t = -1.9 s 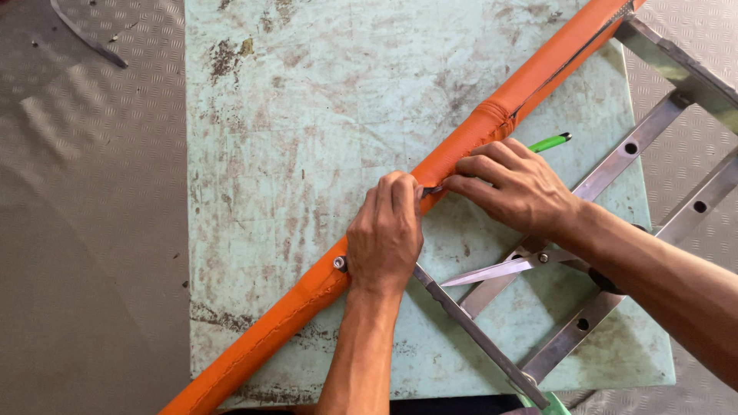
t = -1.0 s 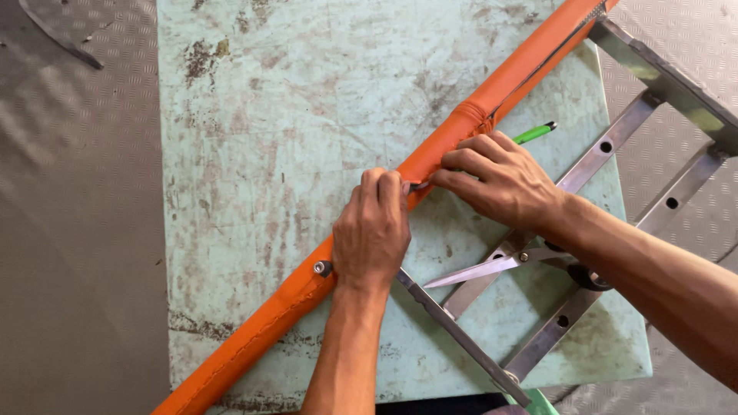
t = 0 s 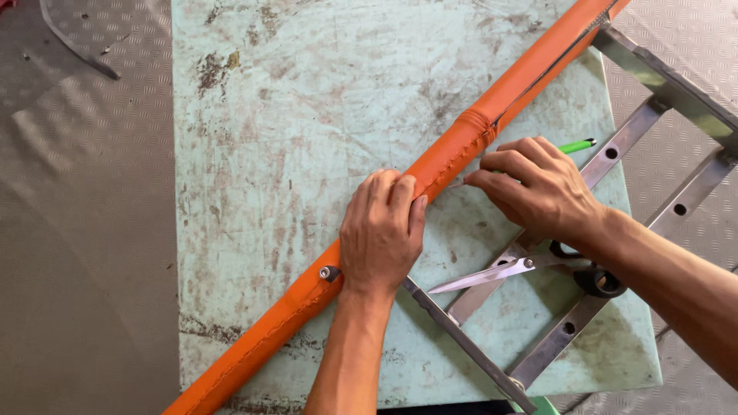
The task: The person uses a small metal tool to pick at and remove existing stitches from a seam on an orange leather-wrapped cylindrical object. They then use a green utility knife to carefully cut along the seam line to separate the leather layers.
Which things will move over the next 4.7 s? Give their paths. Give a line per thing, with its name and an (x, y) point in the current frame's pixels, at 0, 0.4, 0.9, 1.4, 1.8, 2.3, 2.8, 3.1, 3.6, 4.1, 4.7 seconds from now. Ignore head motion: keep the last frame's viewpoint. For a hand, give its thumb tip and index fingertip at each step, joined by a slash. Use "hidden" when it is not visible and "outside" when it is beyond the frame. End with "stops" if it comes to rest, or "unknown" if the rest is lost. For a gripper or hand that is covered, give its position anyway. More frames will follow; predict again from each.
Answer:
green utility knife: (560, 150) (527, 140) (532, 142) (535, 142) (533, 140) (531, 136) (554, 135) (553, 139) (532, 141) (530, 129) (530, 128)
left hand: (423, 195)/(408, 181) (418, 186)/(407, 184) (416, 181)/(406, 183) (428, 188)/(419, 176) (424, 184)/(414, 180) (424, 183)/(413, 180) (427, 183)/(414, 175) (427, 183)/(420, 173) (422, 178)/(412, 177) stops
right hand: (484, 184)/(471, 176) (465, 190)/(441, 179) (466, 183)/(446, 173) (466, 182)/(446, 173) (467, 181)/(446, 174) (469, 184)/(443, 176) (476, 170)/(464, 162) (478, 173)/(463, 165) (469, 181)/(446, 170) stops

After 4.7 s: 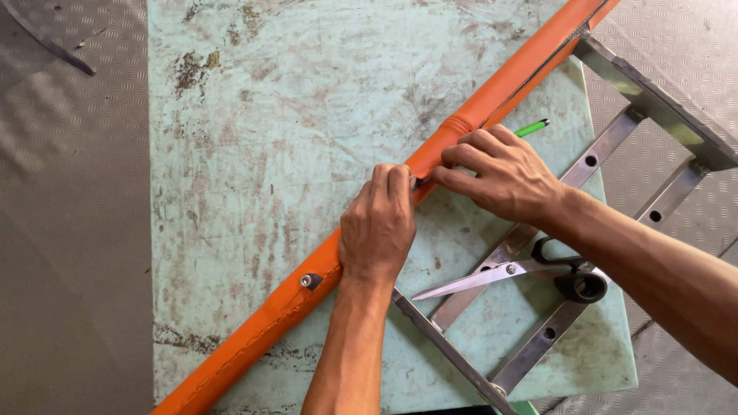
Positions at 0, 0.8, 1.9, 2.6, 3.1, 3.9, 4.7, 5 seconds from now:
green utility knife: (517, 134) (533, 117) (529, 120) (558, 118) (545, 149) (493, 217) (632, 133) (605, 77)
orange leather-wrapped bar with metal frame: (398, 196) (401, 199) (398, 200) (400, 197) (403, 196) (402, 200) (412, 202) (411, 197)
left hand: (410, 179)/(401, 179) (413, 184)/(414, 175) (421, 179)/(414, 176) (433, 186)/(421, 174) (429, 194)/(435, 177) (430, 182)/(414, 160) (468, 188)/(475, 147) (477, 174)/(474, 145)
right hand: (459, 181)/(434, 172) (482, 164)/(452, 162) (475, 170)/(446, 168) (486, 162)/(470, 153) (514, 143)/(511, 117) (479, 154)/(473, 159) (522, 151)/(513, 138) (510, 137)/(500, 127)

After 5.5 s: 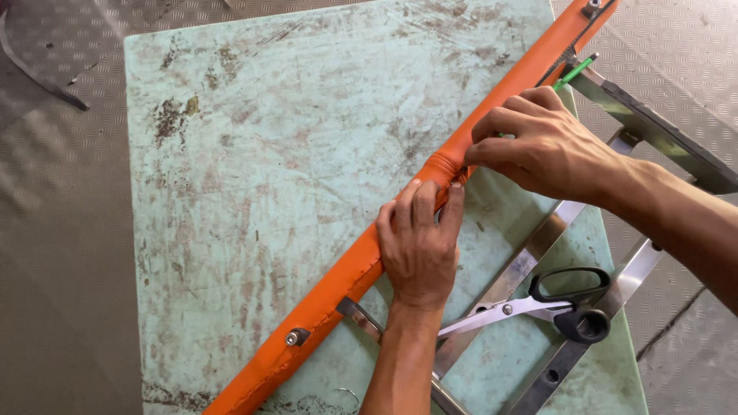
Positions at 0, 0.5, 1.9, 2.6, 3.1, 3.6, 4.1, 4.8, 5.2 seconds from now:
green utility knife: (557, 85) (552, 78) (518, 188) stops
black-handled scissors: (507, 309) (507, 309) (514, 314) (654, 205) (612, 98) (591, 85) (588, 94) (567, 100) (600, 91)
right hand: (481, 170)/(472, 164) (492, 162)/(473, 164) (441, 366)/(434, 347) (518, 217)/(513, 201) (487, 169)/(492, 152) (484, 170)/(482, 151) (489, 160)/(483, 150) (474, 169)/(477, 156) (504, 160)/(481, 148)

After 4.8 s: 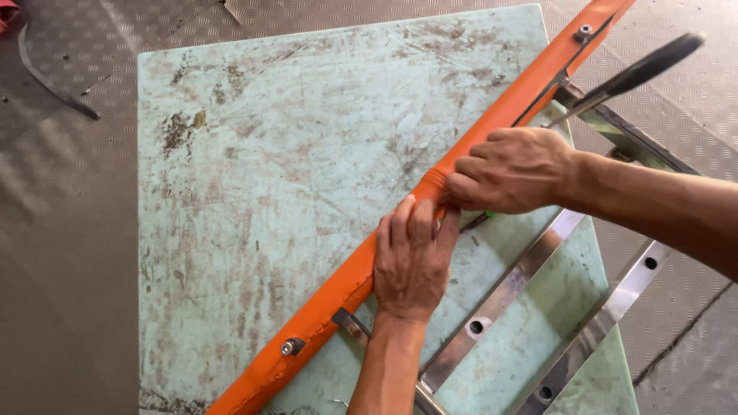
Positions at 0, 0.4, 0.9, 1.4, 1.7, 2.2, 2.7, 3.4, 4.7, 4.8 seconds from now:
black-handled scissors: (560, 120) (591, 112) (567, 91) (564, 95) (570, 110) (625, 126) (579, 240) (517, 253) stops
left hand: (435, 225)/(449, 199) (438, 223)/(444, 193) (430, 220)/(450, 196) (430, 221)/(448, 198) (432, 219)/(450, 196) (446, 217)/(445, 193) (450, 197)/(433, 169) (439, 192)/(438, 185) (425, 198)/(423, 182) (423, 199)/(421, 184)
right hand: (471, 183)/(474, 171) (500, 175)/(477, 164) (487, 171)/(465, 166) (475, 182)/(472, 171) (478, 186)/(483, 172) (492, 153)/(501, 146) (493, 285)/(455, 245) (473, 211)/(460, 184) (466, 217)/(456, 201) (468, 217)/(459, 203)

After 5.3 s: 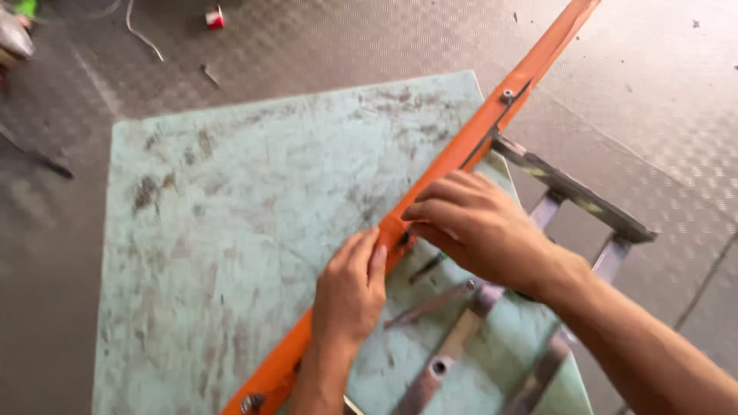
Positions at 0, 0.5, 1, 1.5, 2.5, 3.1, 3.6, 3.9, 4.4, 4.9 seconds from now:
black-handled scissors: (472, 285) (472, 285) (472, 285) (487, 253) (491, 142) (488, 141) (487, 130) (489, 128) (486, 136) (491, 147)
orange leather-wrapped bar with metal frame: (344, 300) (353, 270) (352, 267) (356, 264) (352, 265) stops
left hand: (386, 224)/(379, 202) (377, 215)/(376, 197) (378, 216)/(376, 197) (372, 209)/(376, 196) stops
right hand: (408, 209)/(399, 194) (415, 234)/(410, 214) (413, 230)/(407, 215) (439, 297)/(428, 282) (427, 214)/(429, 199) (434, 207)/(417, 198) (436, 208)/(415, 199) (435, 210)/(414, 198) (426, 210)/(420, 197) (423, 215)/(407, 205)

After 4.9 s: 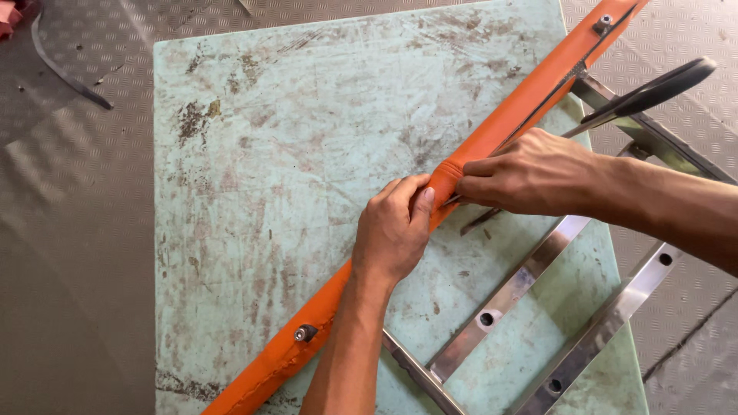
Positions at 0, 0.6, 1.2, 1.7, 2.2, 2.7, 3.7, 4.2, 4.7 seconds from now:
black-handled scissors: (575, 130) (562, 121) (562, 123) (595, 123) (552, 220) (528, 262) (515, 265) stops
left hand: (430, 187)/(429, 177) (425, 187)/(429, 179) (425, 188)/(426, 178) (417, 185)/(419, 176) (419, 225)/(409, 208) (440, 210)/(429, 193) (434, 208)/(423, 190) (430, 208)/(415, 191) (433, 232)/(415, 198)
right hand: (476, 199)/(459, 186) (466, 203)/(462, 189) (466, 204)/(465, 187) (474, 188)/(456, 178) (476, 275)/(447, 262) (459, 311)/(429, 294) (466, 208)/(461, 196) (468, 223)/(456, 212) (462, 221)/(450, 209)

